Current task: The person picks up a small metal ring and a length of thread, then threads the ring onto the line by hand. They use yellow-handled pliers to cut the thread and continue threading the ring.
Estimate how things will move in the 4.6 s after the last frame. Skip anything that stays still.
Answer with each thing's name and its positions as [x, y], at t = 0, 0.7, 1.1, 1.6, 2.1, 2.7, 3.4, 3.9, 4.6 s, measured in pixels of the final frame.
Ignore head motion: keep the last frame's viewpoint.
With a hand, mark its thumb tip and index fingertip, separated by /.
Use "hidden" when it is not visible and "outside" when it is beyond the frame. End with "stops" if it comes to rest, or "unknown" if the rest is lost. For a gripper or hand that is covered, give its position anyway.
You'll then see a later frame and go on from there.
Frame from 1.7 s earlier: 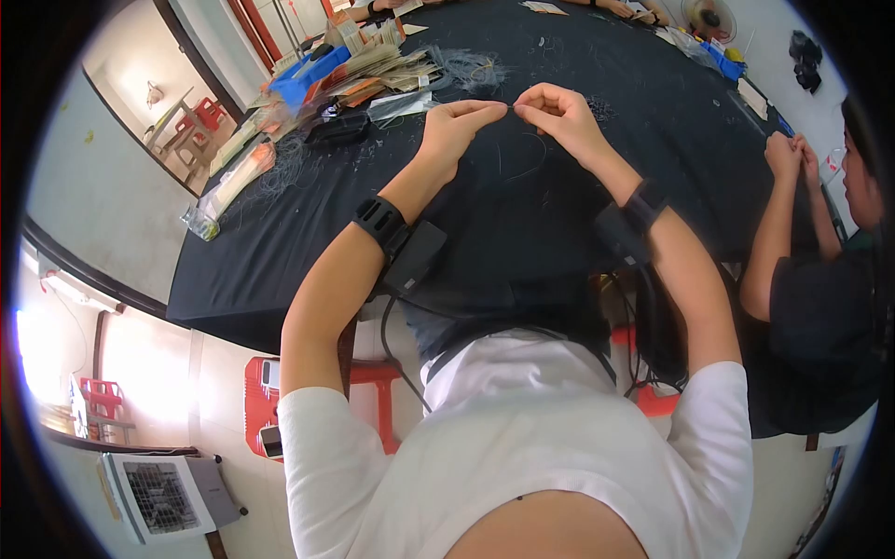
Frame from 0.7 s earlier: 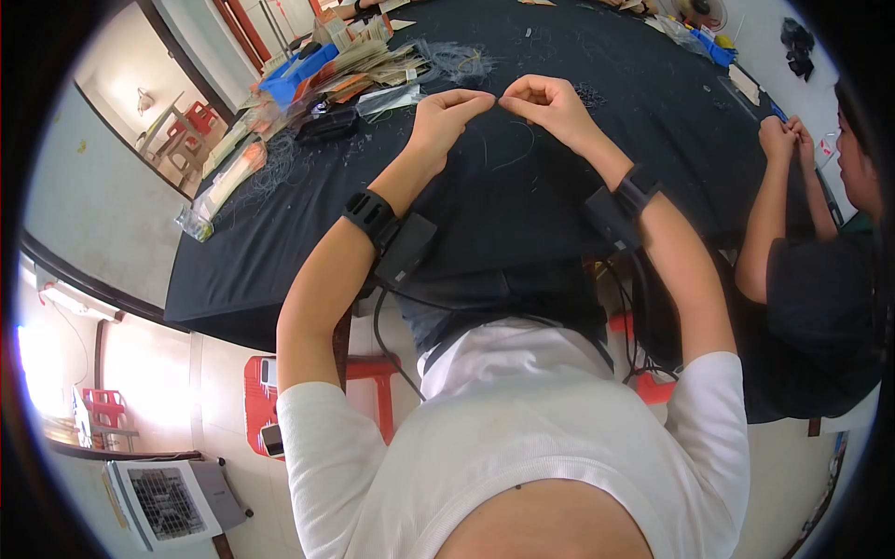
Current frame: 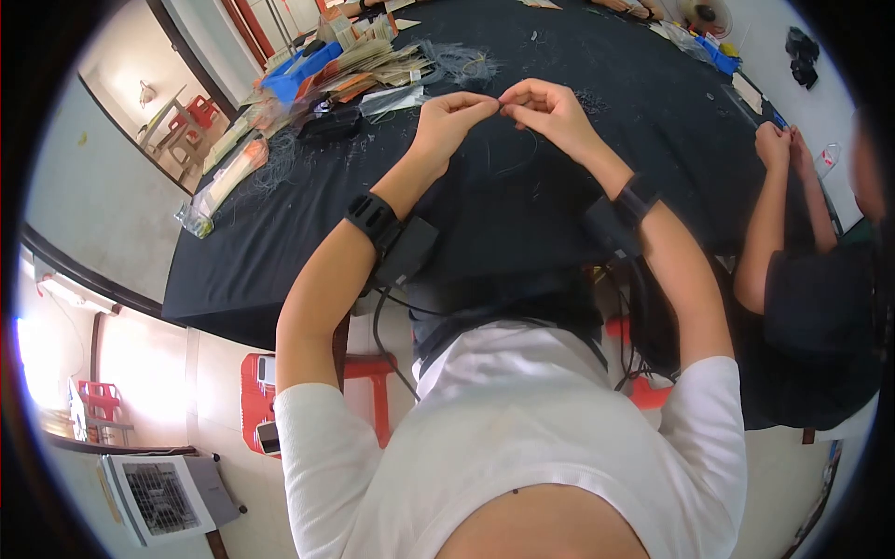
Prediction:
thin clear thread: [523, 162] [524, 161] [521, 163] [518, 165] [515, 167] [513, 168] stops

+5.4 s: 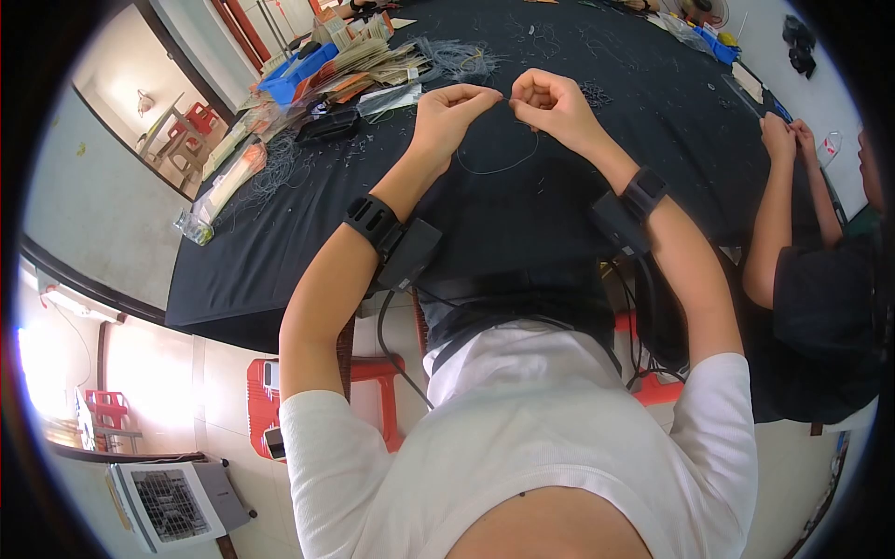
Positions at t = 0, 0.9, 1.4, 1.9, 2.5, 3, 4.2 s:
thin clear thread: [508, 168] [507, 168] [499, 167] [532, 150] [548, 84] [515, 118] [519, 157]
small metal ring: [503, 96] [502, 92] [471, 71] [524, 89] [519, 96] [503, 79] [514, 95]
left hand: [493, 98]/[496, 98] [494, 92]/[495, 94] [464, 73]/[465, 74] [512, 92]/[519, 89] [512, 97]/[513, 100] [496, 83]/[496, 73] [501, 99]/[505, 89]
right hand: [513, 104]/[515, 103] [515, 101]/[517, 98] [524, 85]/[517, 113] [533, 67]/[507, 65] [607, 45]/[594, 39] [537, 96]/[542, 97] [530, 107]/[533, 110]

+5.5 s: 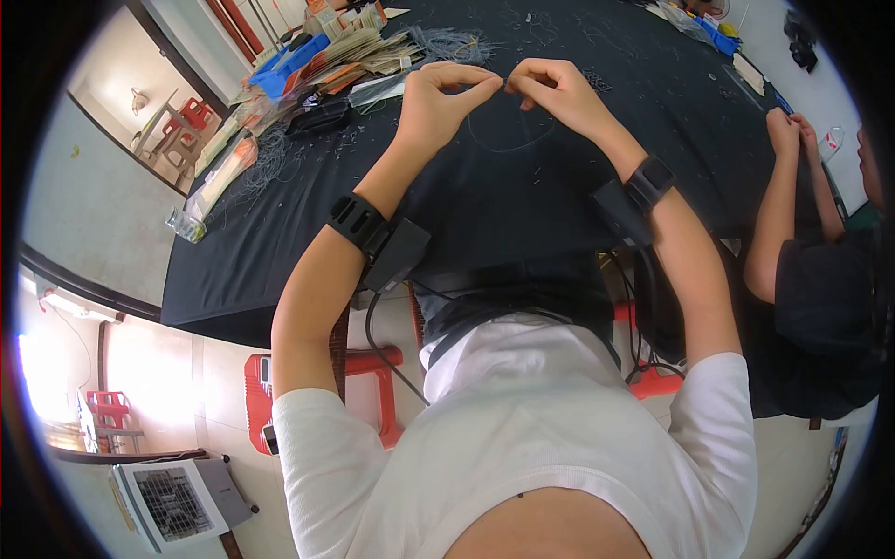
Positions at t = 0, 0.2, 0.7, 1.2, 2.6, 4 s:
thin clear thread: [512, 150] [511, 148] [500, 140] [492, 133] [485, 103] [484, 104]
small metal ring: [503, 82] [500, 78] [492, 81] [475, 77] [490, 66] [498, 67]
left hand: [491, 86]/[492, 80] [489, 82]/[491, 79] [481, 79]/[484, 84] [468, 73]/[469, 79] [480, 67]/[480, 68] [487, 67]/[489, 63]
right hand: [515, 82]/[509, 89] [516, 73]/[501, 80] [509, 88]/[503, 93] [496, 99]/[491, 99] [511, 77]/[511, 64] [508, 84]/[509, 68]

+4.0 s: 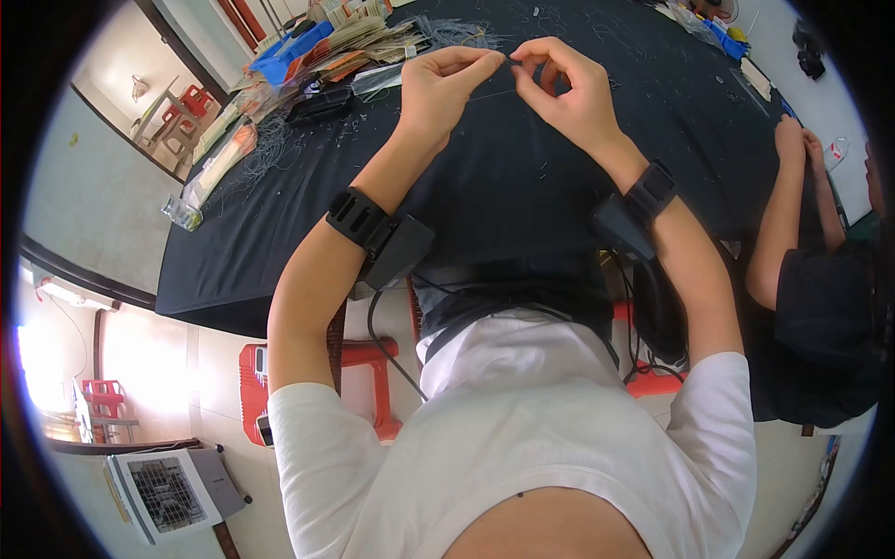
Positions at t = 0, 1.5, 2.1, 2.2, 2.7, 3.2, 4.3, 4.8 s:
thin clear thread: [492, 95] [498, 94] [498, 99] [498, 99] [505, 93] [510, 111] [494, 88] [514, 103]
small metal ring: [508, 59] [502, 56] [503, 56] [503, 56] [509, 59] [514, 57] [492, 49] [518, 63]
right hand: [517, 76]/[520, 60] [521, 64]/[519, 52] [517, 72]/[518, 63] [516, 71]/[516, 64] [525, 59]/[521, 50] [526, 55]/[518, 52] [510, 71]/[506, 63] [537, 43]/[539, 41]

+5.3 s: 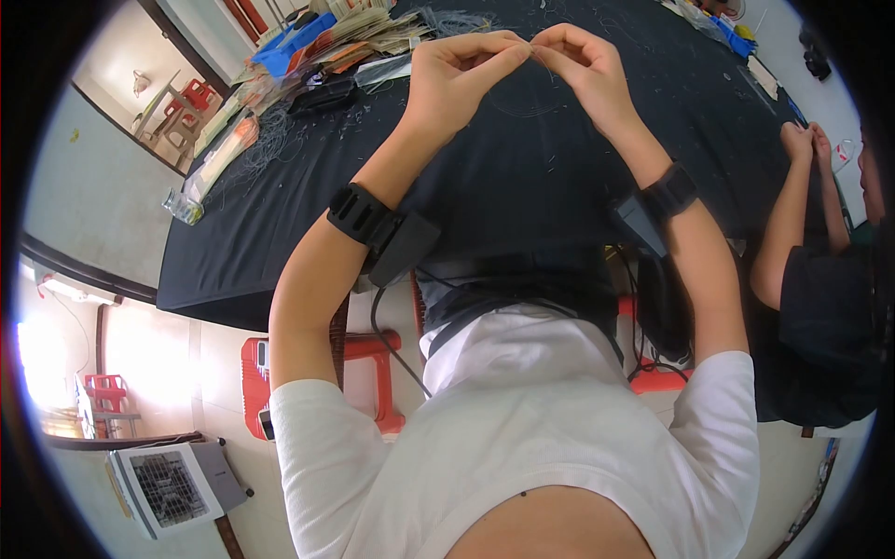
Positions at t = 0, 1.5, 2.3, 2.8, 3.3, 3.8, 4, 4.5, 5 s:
thin clear thread: [526, 113] [530, 120] [506, 111] [529, 109] [525, 118] [506, 96] [518, 97] [533, 94] [511, 93]
small metal ring: [531, 48] [530, 59] [496, 48] [524, 73] [520, 62] [494, 44] [505, 60] [521, 66] [513, 54]
left hand: [518, 54]/[520, 45] [518, 68]/[519, 60] [487, 49]/[481, 48] [511, 76]/[506, 72] [510, 66]/[513, 61] [486, 47]/[485, 46] [498, 58]/[497, 57] [509, 69]/[511, 63] [503, 57]/[505, 51]
right hand: [533, 49]/[530, 47] [532, 49]/[533, 52] [512, 80]/[518, 83] [531, 53]/[530, 49] [524, 70]/[526, 74] [506, 71]/[506, 67] [513, 56]/[510, 48] [526, 44]/[529, 41] [510, 72]/[511, 81]

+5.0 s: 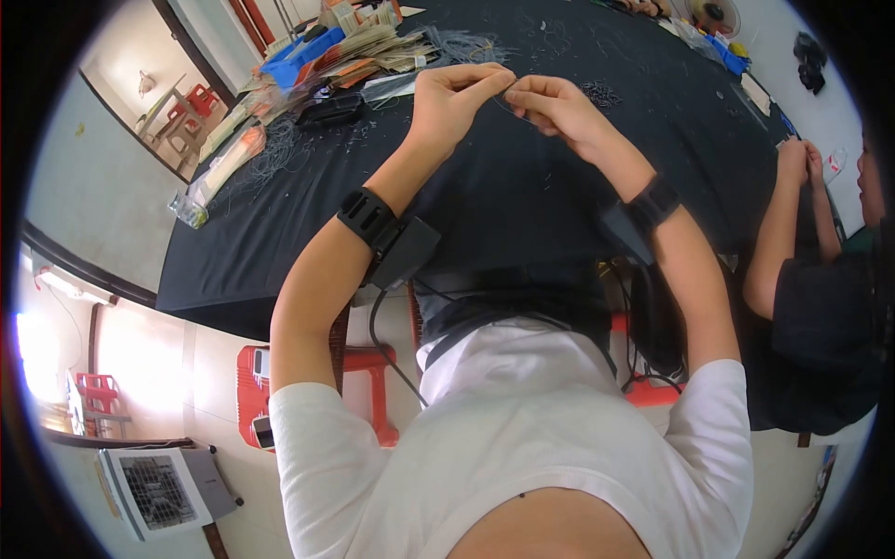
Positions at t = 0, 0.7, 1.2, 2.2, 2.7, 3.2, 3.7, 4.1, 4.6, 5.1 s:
thin clear thread: [512, 115] [527, 122] [536, 126] [532, 117] [528, 118] [533, 125] [531, 132] [534, 131] [536, 124] [513, 109]
small metal ring: [515, 77] [523, 96] [528, 90] [528, 94] [520, 84] [527, 90] [529, 95] [532, 95] [533, 92] [518, 74]
left hand: [505, 80]/[507, 74] [513, 94]/[512, 93] [519, 94]/[522, 93] [517, 95]/[519, 94] [510, 87]/[514, 85] [515, 92]/[521, 90] [517, 97]/[524, 96] [518, 95]/[526, 95] [521, 95]/[526, 92] [507, 76]/[509, 74]
right hand: [511, 94]/[512, 103] [528, 74]/[532, 71] [526, 90]/[528, 91] [535, 70]/[538, 66] [524, 91]/[527, 89] [531, 70]/[533, 64] [521, 76]/[523, 69] [528, 69]/[530, 64] [530, 66]/[533, 63] [521, 95]/[518, 98]

